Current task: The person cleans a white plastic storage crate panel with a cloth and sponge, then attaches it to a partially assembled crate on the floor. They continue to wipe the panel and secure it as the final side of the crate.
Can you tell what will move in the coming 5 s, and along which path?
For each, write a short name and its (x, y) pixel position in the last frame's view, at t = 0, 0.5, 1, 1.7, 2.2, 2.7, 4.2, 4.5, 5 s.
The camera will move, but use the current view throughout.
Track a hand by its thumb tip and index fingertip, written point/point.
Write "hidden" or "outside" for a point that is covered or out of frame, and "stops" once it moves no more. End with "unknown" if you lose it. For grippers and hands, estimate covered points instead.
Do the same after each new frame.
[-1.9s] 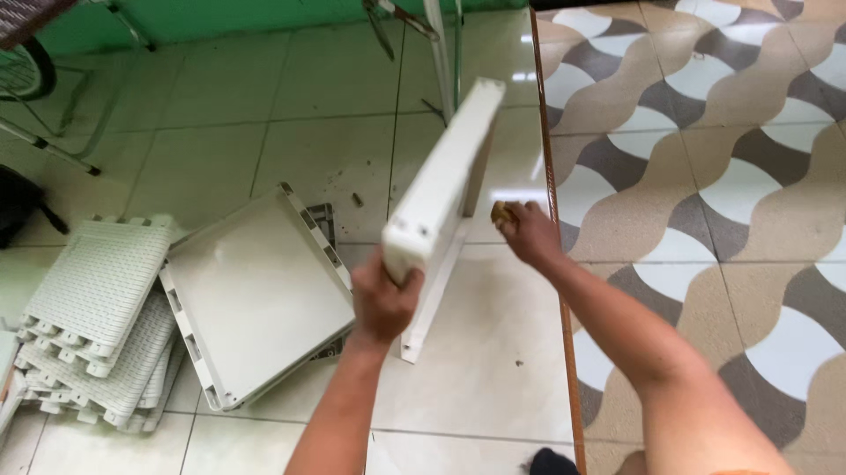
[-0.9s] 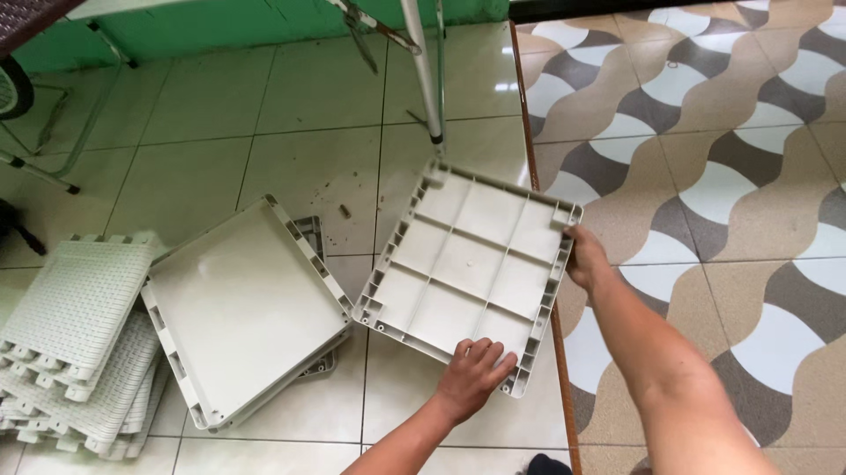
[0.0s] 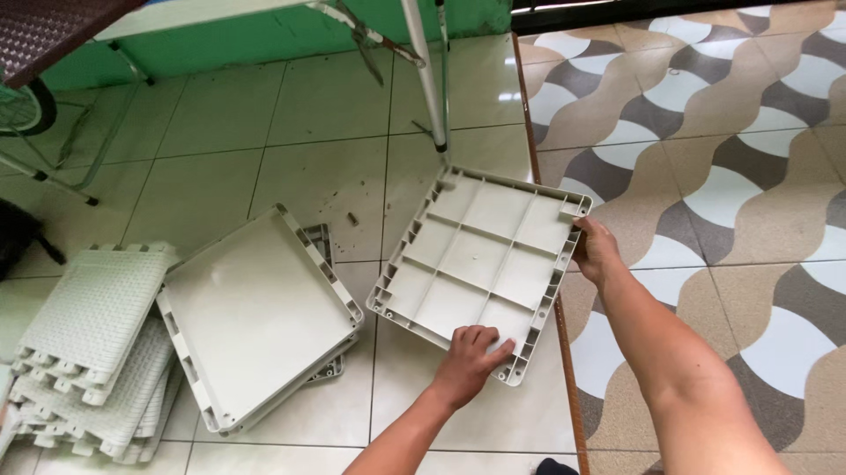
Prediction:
white plastic crate panel: (480, 269) (511, 219) (457, 248) (469, 279) (406, 249) (386, 237) (374, 233) (354, 239) (342, 251)
yellow sponge: hidden (591, 176) (523, 193) (453, 206) (448, 236) (384, 264) (343, 311) (354, 352) (461, 278)
left hand: (491, 353)/(512, 340) (446, 295)/(442, 265) (396, 320)/(387, 242) (424, 274)/(418, 266) (348, 292)/(345, 273) (324, 293)/(325, 270) (308, 300)/(319, 278) (297, 307)/(303, 286) (292, 315)/(292, 286)
right hand: (575, 217)/(572, 217) (606, 150)/(592, 168) (526, 181)/(532, 177) (449, 216)/(465, 190) (452, 249)/(454, 246) (391, 283)/(385, 268) (360, 332)/(346, 319) (370, 379)/(367, 371) (456, 281)/(465, 281)

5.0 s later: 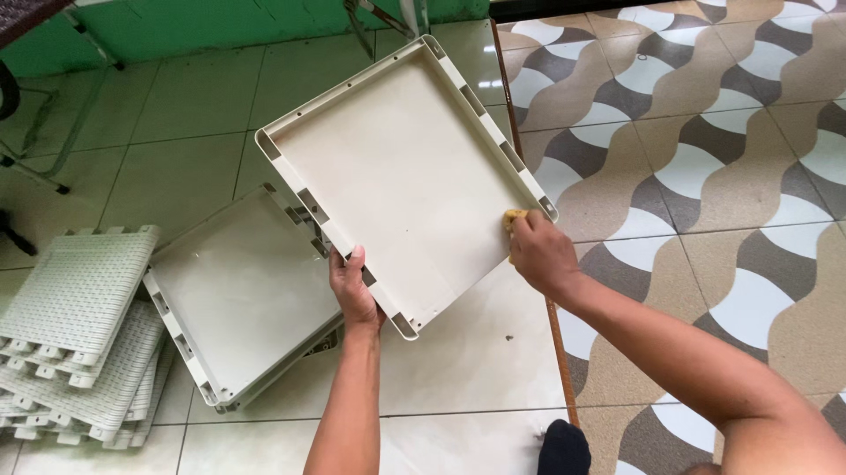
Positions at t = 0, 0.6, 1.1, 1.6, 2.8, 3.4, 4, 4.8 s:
white plastic crate panel: (406, 187) (457, 194) (539, 223) (518, 228) (515, 262) (520, 252) (525, 249) (489, 243)
yellow sponge: (514, 219) (421, 233) (453, 114) (441, 149) (449, 192) (430, 163) (428, 161) (558, 138)
left hand: (360, 249)/(352, 226) (399, 250)/(387, 221) (462, 268)/(441, 220) (456, 275)/(422, 212) (453, 285)/(430, 237) (448, 280)/(434, 238) (449, 277)/(431, 233) (442, 280)/(413, 230)
right hand: (510, 222)/(518, 223) (453, 209)/(445, 197) (453, 125)/(454, 118) (452, 133)/(449, 138) (446, 209)/(443, 197) (444, 177)/(438, 167) (438, 173)/(426, 163) (550, 153)/(552, 145)

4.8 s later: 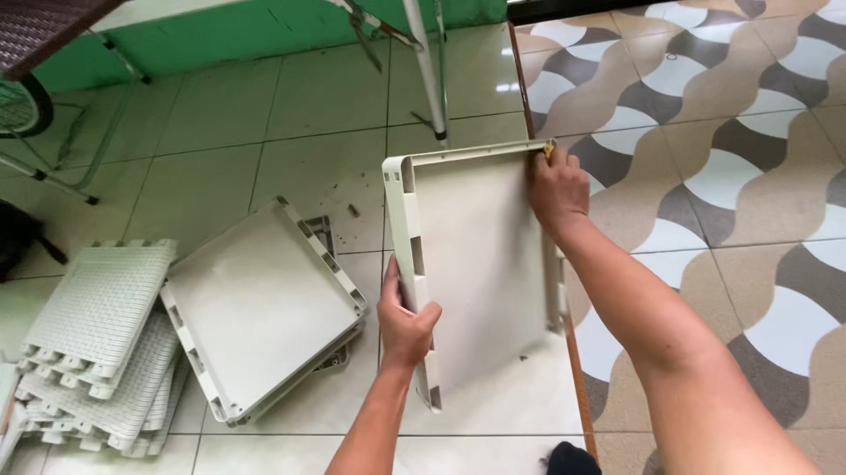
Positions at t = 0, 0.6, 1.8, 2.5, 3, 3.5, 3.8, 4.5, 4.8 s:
white plastic crate panel: (476, 264) (399, 230) (400, 227) (473, 230) (470, 237) (472, 224) (468, 242) (465, 240) (464, 231)
yellow sponge: (547, 152) (500, 229) (490, 190) (516, 109) (502, 101) (597, 167) (590, 121) (530, 190) (555, 156)
left hand: (429, 303)/(399, 253) (377, 292)/(330, 260) (375, 291)/(342, 258) (442, 303)/(414, 272) (441, 294)/(411, 264) (415, 294)/(389, 259) (424, 291)/(402, 258) (441, 305)/(410, 266) (427, 293)/(401, 254)
right hand: (540, 167)/(542, 158) (506, 241)/(507, 238) (488, 192)/(499, 193) (534, 118)/(529, 115) (516, 114)/(512, 103) (593, 146)/(576, 147) (588, 130)/(596, 122) (529, 193)/(537, 202) (562, 154)/(564, 148)

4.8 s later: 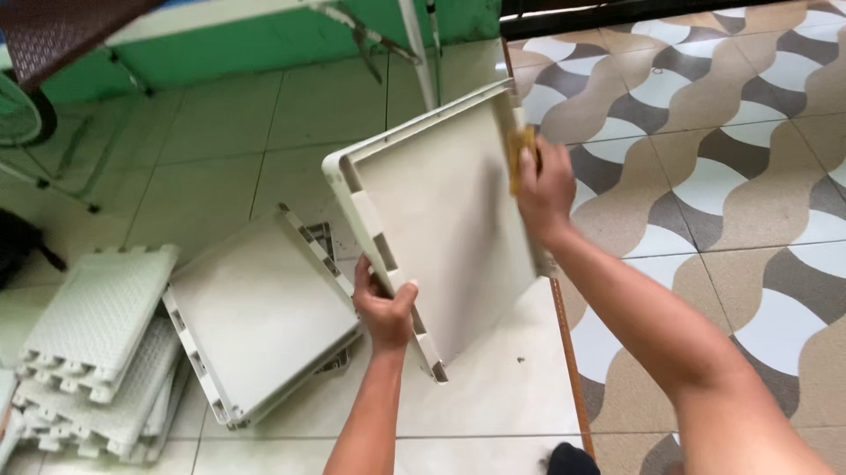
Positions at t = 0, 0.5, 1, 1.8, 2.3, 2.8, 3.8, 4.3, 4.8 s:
white plastic crate panel: (443, 227) (481, 246) (472, 257) (375, 216) (418, 195) (393, 184) outside hidden hidden
yellow sponge: (521, 156) (376, 211) (389, 256) (414, 290) (538, 204) (547, 251) hidden hidden hidden
left hand: (411, 286)/(385, 251) (398, 291)/(377, 256) (399, 285)/(378, 247) (332, 270)/(311, 245) (388, 243)/(357, 223) (368, 223)/(331, 218) unknown
right hand: (527, 155)/(530, 150) (388, 233)/(383, 223) (405, 262)/(400, 251) (431, 295)/(420, 287) (547, 213)/(551, 199) (535, 211)/(542, 204) (226, 231)/(228, 179) outside outside

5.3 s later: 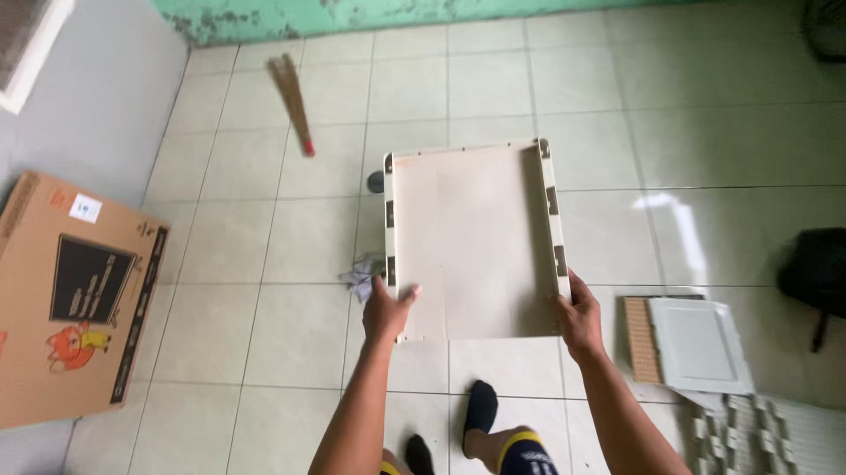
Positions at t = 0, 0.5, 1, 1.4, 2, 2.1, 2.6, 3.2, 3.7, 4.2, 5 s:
white plastic crate panel: (473, 243) (324, 248) (305, 279) (311, 283) (350, 298) (355, 301) (358, 316) (366, 316) (367, 306) stops
pale lavender cloth: (361, 277) (361, 277) (361, 277) (361, 296) (344, 310) (348, 311) (360, 316) (360, 311) (359, 308) (362, 311) (363, 316)
left hand: (418, 291)/(377, 278) (297, 279)/(297, 272) (289, 287)/(280, 283) (307, 284)/(301, 284) (329, 291)/(320, 275) (338, 290)/(331, 275) (356, 300)/(355, 280) (355, 299)/(353, 270) (347, 295)/(342, 266) (352, 295)/(349, 271) (353, 290)/(341, 265)
right hand: (554, 300)/(562, 273) (393, 245)/(396, 232) (398, 281)/(401, 278) (390, 278)/(389, 279) (364, 259)/(369, 258) (362, 265)/(368, 260) (377, 280)/(382, 273) (367, 285)/(366, 272) (359, 285)/(353, 273) (375, 270)/(380, 264) (367, 275)/(365, 268)

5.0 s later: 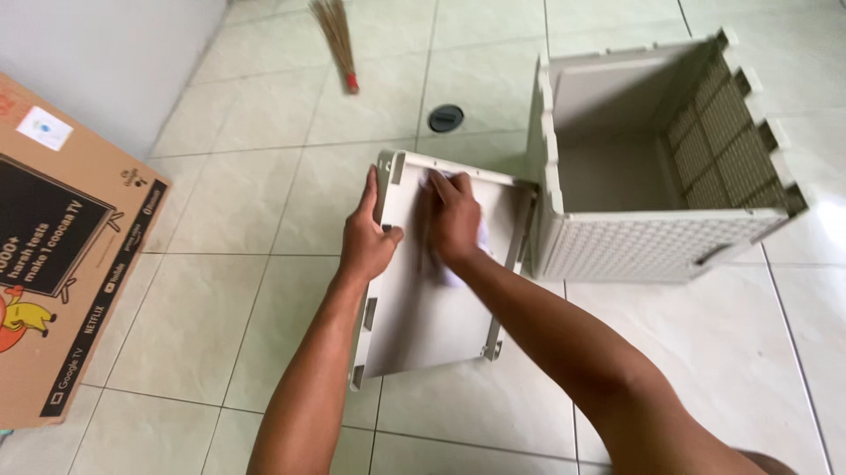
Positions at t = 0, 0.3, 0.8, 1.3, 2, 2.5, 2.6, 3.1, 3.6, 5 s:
white plastic crate panel: (436, 270) (446, 281) (440, 269) (436, 264) (428, 262) (424, 269) (425, 280) (413, 283) (413, 252) (411, 231)
pale lavender cloth: (452, 244) (439, 244) (401, 253) (408, 270) (413, 246) (433, 231) (442, 245) (468, 257) (472, 236) (421, 206)
left hand: (394, 231)/(368, 165) (397, 231)/(369, 169) (375, 193)/(367, 170) (378, 189)/(356, 162) (372, 189)/(344, 171) (384, 228)/(356, 177) (382, 228)/(351, 178) (387, 237)/(352, 174) (389, 230)/(355, 164) (374, 210)/(328, 157)
right hand: (431, 188)/(425, 169) (405, 202)/(404, 175) (422, 184)/(419, 181) (398, 229)/(395, 219) (387, 215)/(381, 197) (423, 198)/(414, 181) (435, 207)/(428, 190) (462, 211)/(460, 200) (491, 186)/(496, 180) (409, 190)/(410, 175)

